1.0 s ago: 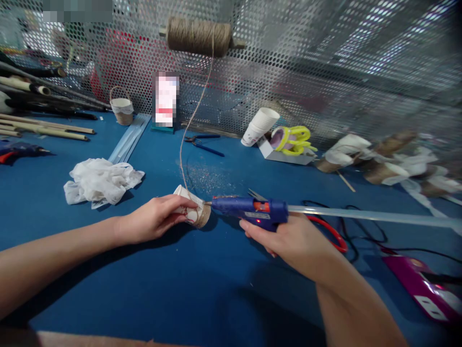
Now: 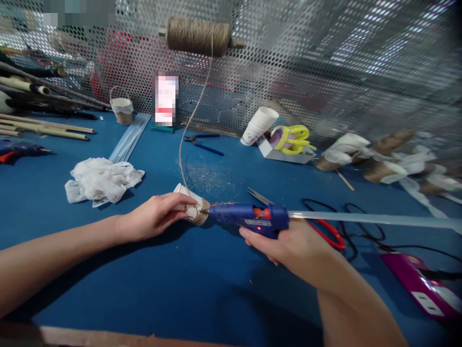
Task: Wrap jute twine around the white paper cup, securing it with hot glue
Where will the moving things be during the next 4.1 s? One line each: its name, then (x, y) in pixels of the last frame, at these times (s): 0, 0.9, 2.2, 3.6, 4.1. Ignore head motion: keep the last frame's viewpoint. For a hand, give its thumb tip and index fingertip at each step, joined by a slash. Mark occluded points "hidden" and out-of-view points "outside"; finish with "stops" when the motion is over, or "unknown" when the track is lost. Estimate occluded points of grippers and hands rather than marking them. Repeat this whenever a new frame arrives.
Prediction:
white paper cup partly wrapped in twine: (194, 206) (192, 202) (196, 217) (201, 216) (193, 200)
blue hot glue gun: (253, 218) (253, 167) (250, 173) stops
jute twine strand: (192, 118) (192, 118) (200, 134) (196, 127) (196, 120)
left hand: (187, 212)/(196, 206) (184, 207)/(192, 199) (188, 215)/(195, 200) (187, 225)/(198, 215) (184, 200)/(191, 190)
right hand: (238, 227)/(252, 244) (250, 166)/(257, 179) (218, 183)/(221, 184) (202, 193)/(207, 198) (218, 173)/(214, 189)

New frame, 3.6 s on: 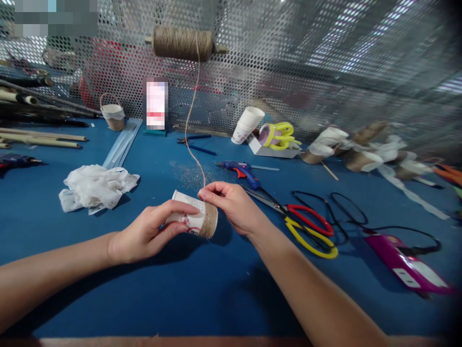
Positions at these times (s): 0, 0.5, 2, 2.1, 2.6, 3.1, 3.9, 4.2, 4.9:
white paper cup partly wrapped in twine: (196, 215) (188, 200) (195, 223) (195, 225) (199, 241) (195, 229) (186, 212) (184, 210) (185, 207)
blue hot glue gun: (243, 171) (243, 171) (243, 171) (243, 171) (243, 171) (243, 171) (241, 170) (255, 155) (241, 211)
jute twine strand: (187, 130) (186, 123) (183, 130) (184, 131) (184, 134) (197, 130) (179, 124) stops
left hand: (184, 224)/(194, 213) (179, 201)/(186, 191) (187, 223)/(202, 212) (188, 225)/(202, 214) (191, 235)/(206, 222) (188, 226)/(202, 211) (180, 206)/(186, 201) (179, 208)/(185, 201) (179, 202)/(184, 197)
right hand: (197, 192)/(202, 197) (210, 173)/(208, 188) (186, 162)/(185, 169) (183, 166)/(183, 168) (181, 220)/(176, 223) (189, 185)/(183, 197) (246, 180)/(245, 177) (250, 172)/(256, 162) (228, 223)/(236, 235)

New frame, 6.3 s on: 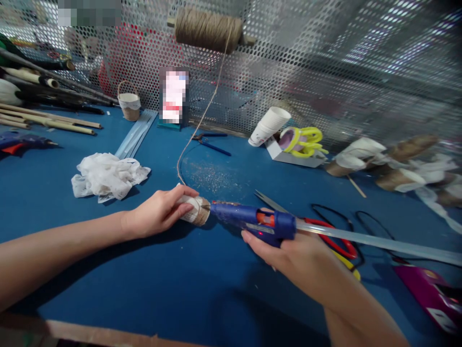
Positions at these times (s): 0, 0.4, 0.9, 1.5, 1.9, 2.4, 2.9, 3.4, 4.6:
blue hot glue gun: (258, 221) (258, 222) (261, 218) (261, 220) (262, 224) (261, 217) (260, 211) (262, 219) (263, 224)
left hand: (190, 205)/(194, 197) (190, 207)/(197, 198) (190, 211)/(199, 201) (192, 211)/(201, 204) stops
right hand: (269, 233)/(243, 236) (277, 230)/(246, 238) (253, 225)/(247, 236) (259, 232)/(247, 240) (259, 232)/(246, 242) (258, 229)/(245, 243) (245, 222)/(260, 242) (266, 236)/(245, 239) (256, 235)/(249, 241)

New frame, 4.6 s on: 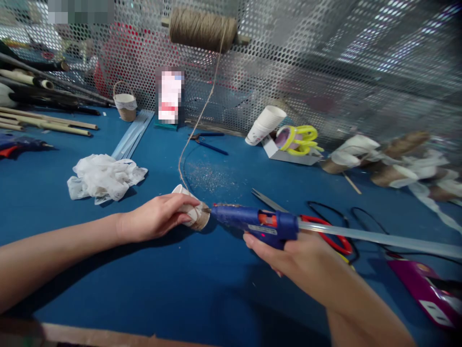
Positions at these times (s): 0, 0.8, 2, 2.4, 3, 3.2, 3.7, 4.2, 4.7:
blue hot glue gun: (258, 223) (257, 232) (252, 212) (256, 217) (255, 229) (255, 225) (269, 169) (265, 174) (265, 174)
left hand: (191, 214)/(199, 205) (191, 213)/(199, 205) (190, 219)/(200, 212) (189, 217)/(197, 208) (187, 211)/(196, 201) (187, 211)/(195, 202) (185, 204)/(192, 195) (193, 221)/(201, 211) (190, 215)/(198, 196)
right hand: (252, 234)/(246, 240) (253, 236)/(250, 254) (243, 219)/(247, 236) (244, 228)/(257, 245) (248, 240)/(263, 264) (242, 237)/(254, 248) (258, 168)/(261, 182) (219, 168)/(220, 181) (213, 173)/(213, 179)

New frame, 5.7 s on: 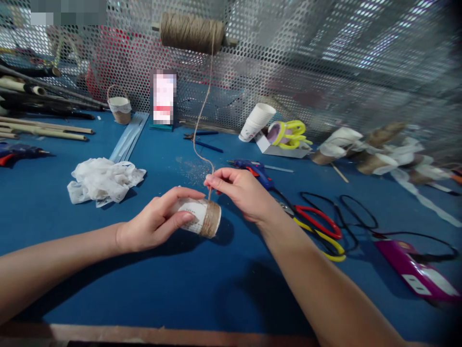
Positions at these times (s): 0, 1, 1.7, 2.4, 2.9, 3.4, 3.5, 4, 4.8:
white paper cup partly wrapped in twine: (200, 216) (199, 216) (202, 217) (186, 195) (187, 196) (199, 217) (197, 217) (192, 219) (197, 220)
jute twine strand: (196, 130) (198, 129) (195, 128) (195, 113) (195, 113) (197, 123) (196, 126) (196, 132) (197, 130)
left hand: (191, 212)/(201, 198) (191, 211)/(200, 196) (191, 216)/(204, 202) (184, 179)/(185, 175) (189, 182)/(192, 175) (195, 210)/(205, 200) (195, 209)/(202, 201) (197, 208)/(199, 200) (197, 212)/(204, 199)
right hand: (202, 177)/(207, 187) (215, 168)/(218, 180) (199, 184)/(203, 194) (196, 194)/(198, 183) (198, 214)/(202, 189) (206, 190)/(197, 191) (204, 192)/(202, 192) (209, 188)/(211, 193) (207, 190)/(210, 196)

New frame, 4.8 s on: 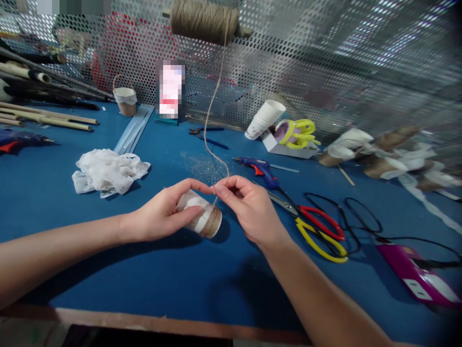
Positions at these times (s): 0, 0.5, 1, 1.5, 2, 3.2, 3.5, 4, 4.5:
white paper cup partly wrapped in twine: (202, 215) (203, 214) (190, 196) (193, 195) (213, 216) (199, 198) stops
blue hot glue gun: (261, 168) (261, 168) (261, 168) (261, 168) (261, 168) (280, 152) (276, 189) (260, 203) (261, 207)
jute twine strand: (206, 123) (205, 121) (199, 112) (199, 112) (208, 112) (202, 110) stops
left hand: (203, 207)/(210, 195) (204, 205)/(209, 190) (188, 180)/(190, 174) (193, 184)/(195, 176) (206, 220)/(225, 198) (194, 197)/(200, 188) stops
right hand: (214, 185)/(216, 192) (206, 189)/(209, 195) (205, 205)/(212, 200) (207, 203)/(215, 199) (212, 184)/(203, 186) (271, 169)/(275, 162) (255, 202)/(251, 204) (243, 214)/(257, 230) (273, 216)/(245, 224)

